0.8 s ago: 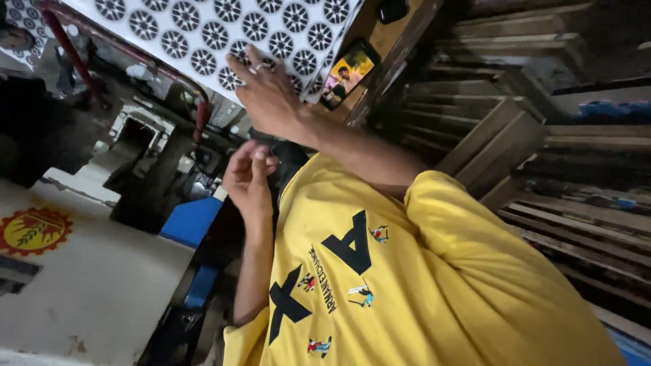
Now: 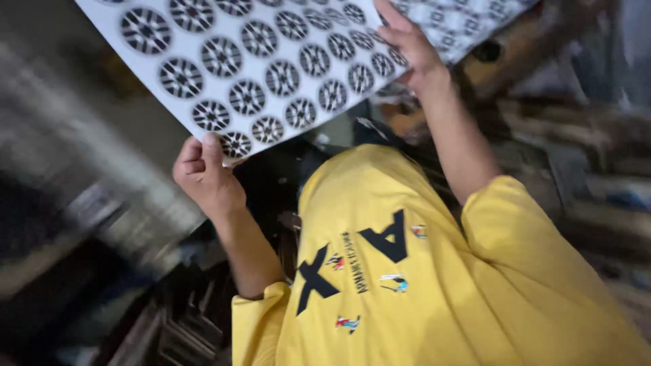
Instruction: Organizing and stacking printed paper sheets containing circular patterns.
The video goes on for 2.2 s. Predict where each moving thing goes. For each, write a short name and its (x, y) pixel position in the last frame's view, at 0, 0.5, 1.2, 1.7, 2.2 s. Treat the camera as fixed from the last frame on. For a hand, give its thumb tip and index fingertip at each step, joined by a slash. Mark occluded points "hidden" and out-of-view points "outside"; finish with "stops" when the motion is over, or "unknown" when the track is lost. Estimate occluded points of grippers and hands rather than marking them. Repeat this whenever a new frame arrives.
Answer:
white sheet printed with black wheel circles: (259, 61) (187, 77) hidden hidden hidden
white sheet printed with black wheel circles: (458, 20) (458, 20) (458, 20) outside (315, 35)
left hand: (215, 134)/(219, 124) (154, 135)/(157, 140) (179, 191)/(185, 183) (317, 102)/(318, 97) (266, 86)/(259, 65)
right hand: (380, 30)/(370, 0) (251, 70)/(242, 25) (326, 60)/(334, 18) (314, 71)/(313, 61) unknown

